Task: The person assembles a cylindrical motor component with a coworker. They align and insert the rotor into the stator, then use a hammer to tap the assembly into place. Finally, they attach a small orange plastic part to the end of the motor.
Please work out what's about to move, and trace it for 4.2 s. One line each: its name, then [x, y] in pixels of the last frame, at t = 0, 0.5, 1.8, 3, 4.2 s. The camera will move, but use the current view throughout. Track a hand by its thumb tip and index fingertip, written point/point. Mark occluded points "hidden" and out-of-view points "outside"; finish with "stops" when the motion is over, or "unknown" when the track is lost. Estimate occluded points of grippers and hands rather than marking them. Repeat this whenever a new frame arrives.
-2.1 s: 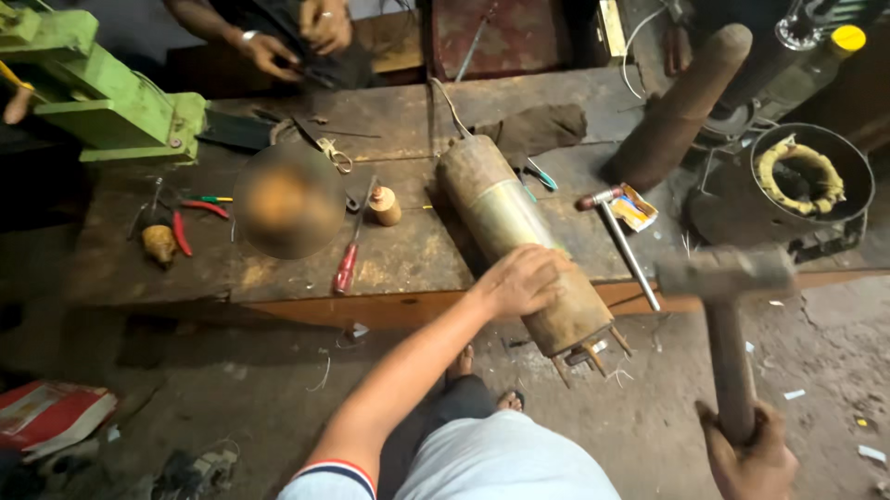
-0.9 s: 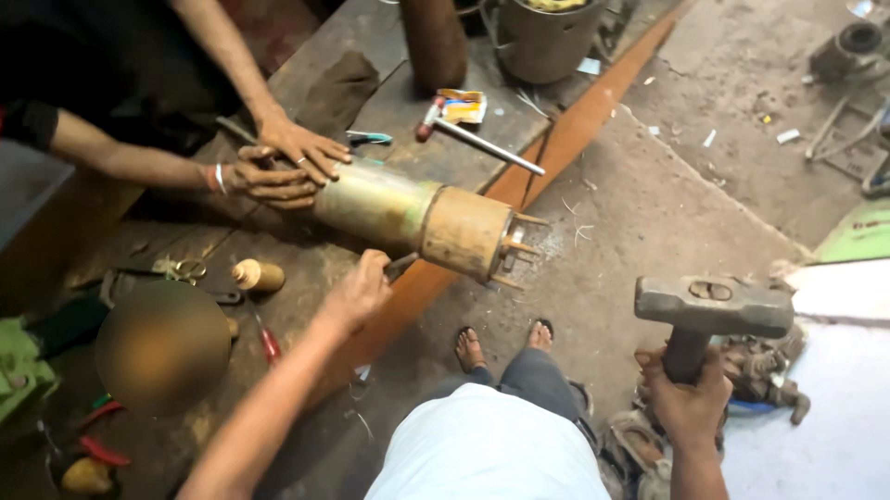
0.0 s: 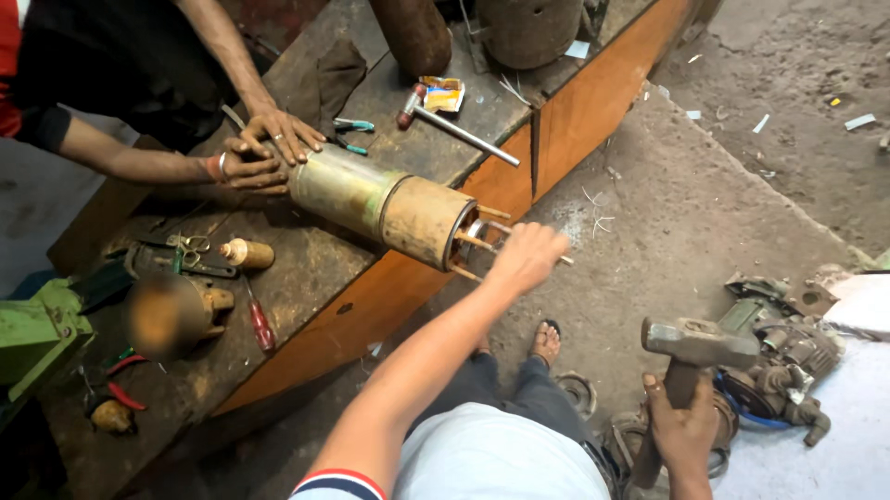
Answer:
sledgehammer with wooden handle: [681, 382] [683, 368] [617, 328] [687, 337] [644, 374]
thin steel punch rod: [530, 243] [521, 227] [528, 232] [523, 228] [483, 273]
left hand: [555, 249]/[555, 249] [550, 227]/[550, 226] [542, 231]/[541, 236] [537, 230]/[538, 236] [510, 275]/[512, 276]
right hand: [651, 377]/[671, 375] [655, 368]/[672, 366] [595, 328]/[613, 319] [654, 336]/[677, 330] [615, 371]/[634, 369]

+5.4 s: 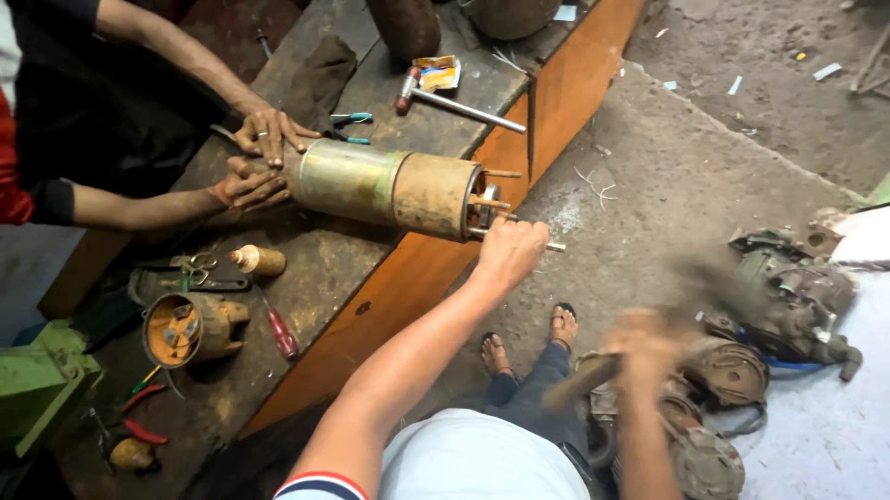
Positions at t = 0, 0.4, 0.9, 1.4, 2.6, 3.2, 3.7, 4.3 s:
sledgehammer with wooden handle: [661, 331] [725, 358] [641, 333] [615, 312] [689, 308] [701, 274] [665, 269] [643, 273]
thin steel punch rod: [517, 239] [516, 245] [514, 238] [512, 243] [548, 195] stops
left hand: [533, 237]/[532, 242] [534, 239]/[531, 245] [534, 239]/[532, 246] [533, 243]/[532, 250] [584, 192]/[567, 197] [569, 189]/[567, 194] stops
right hand: [638, 306]/[658, 305] [684, 337]/[708, 329] [617, 345]/[645, 315] [590, 326]/[605, 310] [663, 312]/[680, 300] [678, 280]/[696, 273] [646, 282]/[660, 271] [612, 282]/[627, 270]

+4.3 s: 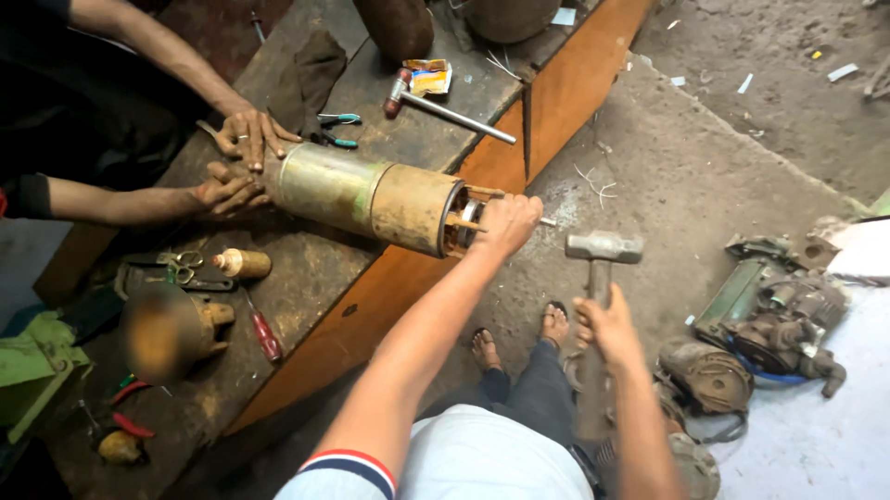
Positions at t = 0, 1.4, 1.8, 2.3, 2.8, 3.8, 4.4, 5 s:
sledgehammer with wooden handle: [598, 294] [654, 339] [645, 336] [575, 286] [672, 332] [702, 326] [637, 307] [595, 314]
left hand: [528, 208]/[526, 213] [530, 231]/[541, 221] [532, 236]/[535, 229] [519, 219]/[514, 215] [517, 218]/[511, 214] [518, 220]/[511, 219] [516, 224]/[511, 220] [536, 242]/[533, 239]
right hand: [567, 302]/[583, 290] [629, 342]/[643, 333] [622, 336]/[635, 327] [558, 296]/[585, 277] [642, 302]/[662, 294] [664, 328]/[691, 312] [615, 327]/[631, 310] [575, 326]/[589, 310]

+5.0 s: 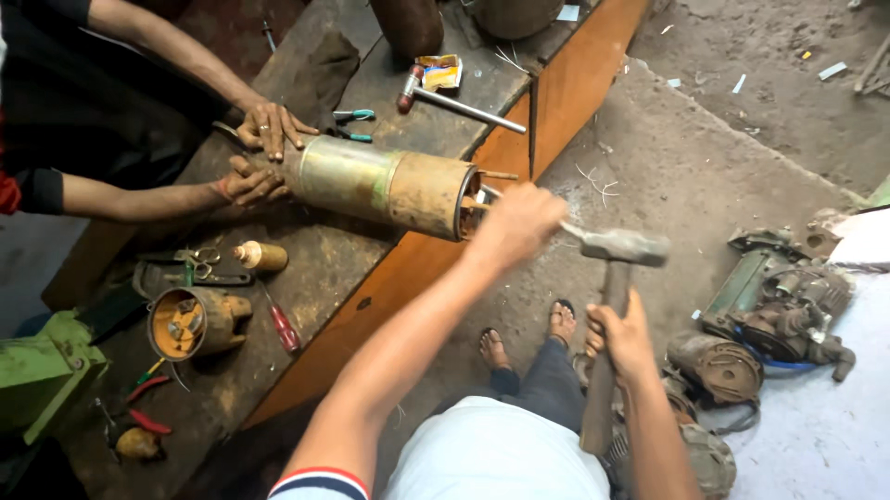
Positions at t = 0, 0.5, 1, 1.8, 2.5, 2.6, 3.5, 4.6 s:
sledgehammer with wooden handle: [613, 299] [672, 348] [649, 349] [701, 328] [714, 327] [634, 323] [625, 323] [598, 249]
thin steel punch rod: [531, 210] [529, 241] [515, 237] [516, 224] [512, 224] [515, 222] [551, 247] [527, 178]
left hand: [557, 225]/[554, 222] [544, 253]/[552, 243] [528, 248]/[539, 238] [523, 234]/[526, 230] [520, 235]/[524, 231] [520, 236]/[525, 232] [557, 255]/[568, 250] [544, 194]/[547, 186]
right hand: [594, 310]/[607, 295] [647, 344]/[664, 337] [629, 348]/[643, 342] [674, 326]/[690, 319] [674, 311]/[688, 311] [625, 292]/[619, 297] [604, 326]/[619, 318] [578, 269]/[591, 247]

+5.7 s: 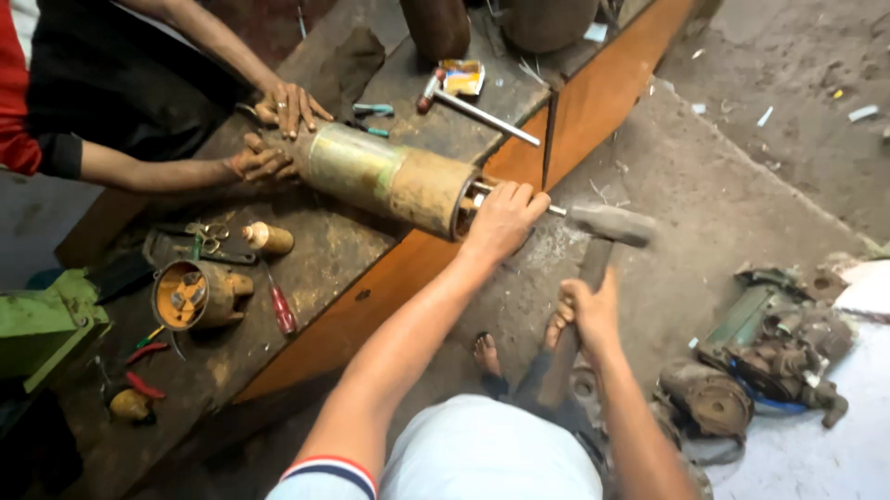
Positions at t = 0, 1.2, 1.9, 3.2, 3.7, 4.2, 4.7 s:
sledgehammer with wooden handle: [591, 271] [633, 340] [683, 342] [640, 332] [682, 332] [697, 301] [660, 292]
thin steel punch rod: [519, 197] [509, 244] [508, 252] [527, 258] [538, 211] [547, 204] [546, 206]
left hand: [529, 210]/[534, 203] [518, 257]/[524, 246] [514, 267]/[522, 256] [536, 276]/[547, 266] [547, 222]/[546, 217] [549, 220]/[551, 212] [548, 215]/[550, 209]
right hand: [587, 277]/[603, 263] [610, 349]/[624, 338] [652, 348]/[678, 331] [617, 338]/[632, 330] [655, 335]/[672, 325] [662, 308]/[680, 299] [629, 293]/[641, 288]

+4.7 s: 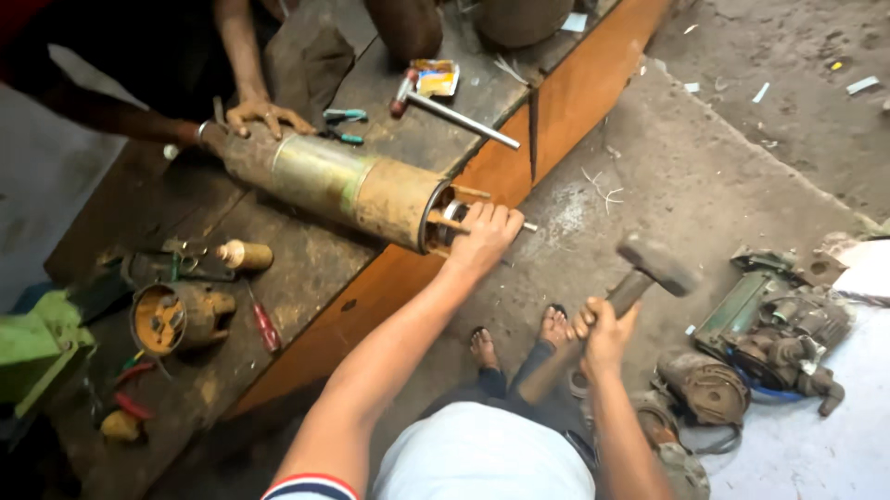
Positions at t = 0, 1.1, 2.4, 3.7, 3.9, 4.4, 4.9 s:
sledgehammer with wooden handle: [620, 299] [374, 259] [328, 269] stops
thin steel punch rod: [498, 218] [377, 328] [317, 291] stops
cylindrical metal motor: [339, 185] [339, 185] [362, 172] [366, 172] [360, 169] [341, 171] [341, 171]
left hand: [506, 223]/[507, 216] [366, 310]/[370, 298] [385, 152]/[381, 146] [428, 183]/[419, 161] [413, 186]/[401, 165] [237, 316]/[201, 301] [236, 316]/[214, 298]
right hand: [590, 300]/[604, 294] [342, 284]/[319, 244] [474, 220]/[483, 174] [469, 155]/[457, 137] [448, 152]/[437, 135] [411, 162]/[395, 130] [414, 156]/[409, 131]

